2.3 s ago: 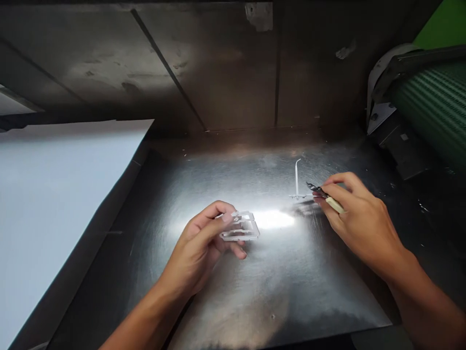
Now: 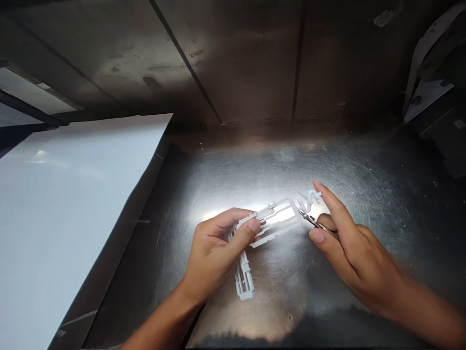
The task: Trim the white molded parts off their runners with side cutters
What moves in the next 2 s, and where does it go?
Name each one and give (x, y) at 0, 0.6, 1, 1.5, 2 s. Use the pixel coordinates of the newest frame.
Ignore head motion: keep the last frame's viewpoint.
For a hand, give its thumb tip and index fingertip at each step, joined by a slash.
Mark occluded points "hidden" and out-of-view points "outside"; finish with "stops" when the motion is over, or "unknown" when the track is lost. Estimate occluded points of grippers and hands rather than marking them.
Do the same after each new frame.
side cutters with cream handles: (314, 222) (315, 228) (319, 217) (306, 231) (308, 233)
white molded plastic frame: (243, 273) (248, 269) (206, 271) (162, 285) (163, 289)
white molded plastic frame: (274, 222) (278, 219) (246, 209) (207, 208) (208, 210)
curved white plastic runner: (309, 200) (311, 205) (316, 196) (297, 214) (291, 215)
left hand: (258, 217)/(259, 232) (266, 214)/(264, 215) (251, 215)/(260, 219) (227, 213)/(230, 223) (226, 216)/(233, 226)
right hand: (313, 228)/(314, 181) (321, 231)/(313, 183) (323, 223)/(322, 180) (304, 241)/(297, 213) (302, 240)/(297, 224)

